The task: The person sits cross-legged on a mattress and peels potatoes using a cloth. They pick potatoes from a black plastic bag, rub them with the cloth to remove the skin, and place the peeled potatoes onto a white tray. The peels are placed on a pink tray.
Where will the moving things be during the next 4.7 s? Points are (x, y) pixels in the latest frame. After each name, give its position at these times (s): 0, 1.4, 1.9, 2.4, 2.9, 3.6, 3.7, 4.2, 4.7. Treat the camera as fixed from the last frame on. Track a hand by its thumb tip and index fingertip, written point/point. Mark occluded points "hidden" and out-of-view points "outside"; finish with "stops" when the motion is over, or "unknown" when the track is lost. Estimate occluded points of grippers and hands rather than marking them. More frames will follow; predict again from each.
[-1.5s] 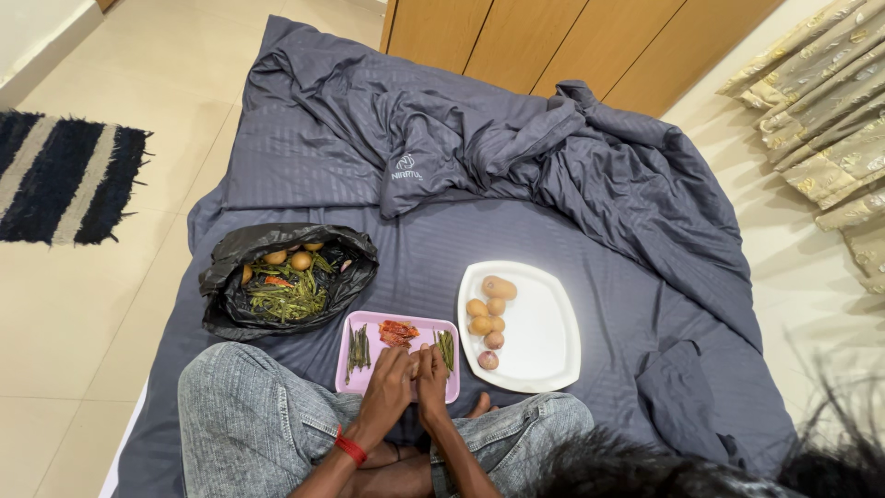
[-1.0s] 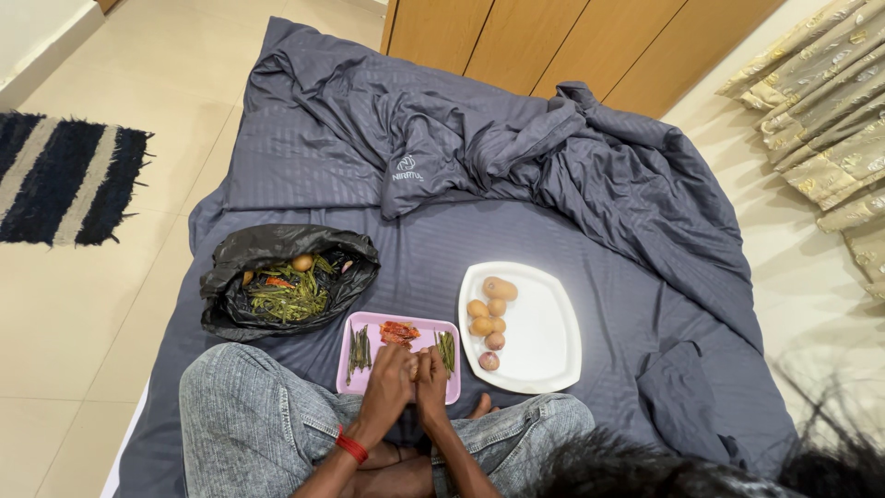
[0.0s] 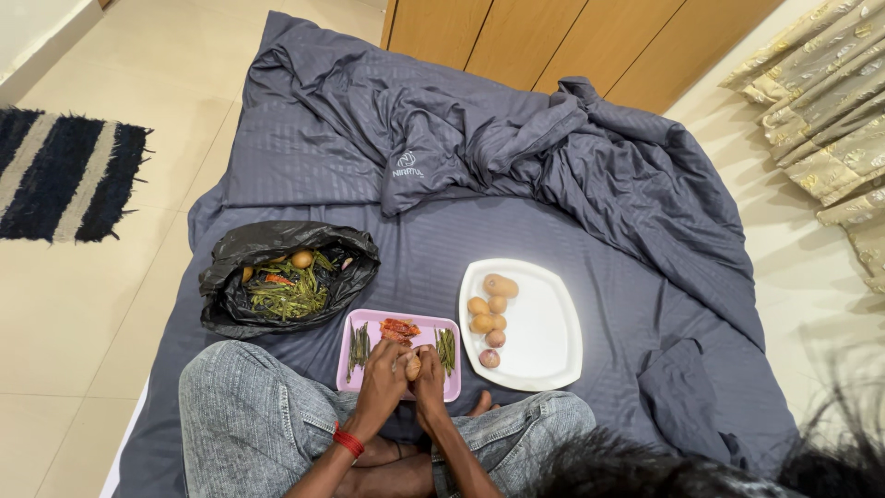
left hand: (404, 356)/(407, 353) (406, 366)/(410, 362) (408, 367)/(410, 364) (407, 365)/(408, 363) (412, 372)/(414, 370) (403, 360)/(406, 355) (404, 362)/(408, 356) (406, 369)/(413, 365) (411, 376)/(418, 369)

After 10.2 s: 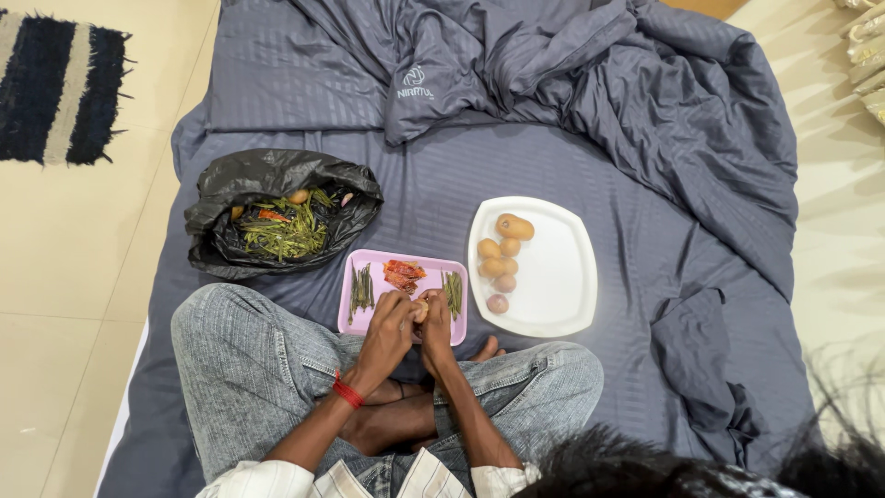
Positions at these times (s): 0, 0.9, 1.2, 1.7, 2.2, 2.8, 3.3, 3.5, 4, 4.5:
small brown potato: (419, 310) (413, 310) (419, 308) (417, 311) (413, 315) (416, 312) (418, 314) (423, 309) (420, 303) (488, 284)
left hand: (412, 313)/(417, 307) (404, 303)/(408, 296) (411, 318)/(418, 314) (409, 312)/(414, 310) (405, 308)/(408, 304) (407, 305)/(410, 299) (410, 310)/(413, 307) (416, 325)/(422, 320) (399, 303)/(398, 302) (399, 303)/(398, 303)
right hand: (432, 295)/(422, 301) (432, 291)/(415, 296) (432, 295)/(419, 299) (429, 296)/(419, 302) (427, 295)/(418, 305) (436, 292)/(418, 299) (430, 297)/(418, 304) (434, 298)/(422, 301) (434, 290)/(424, 294) (475, 298)/(489, 278)

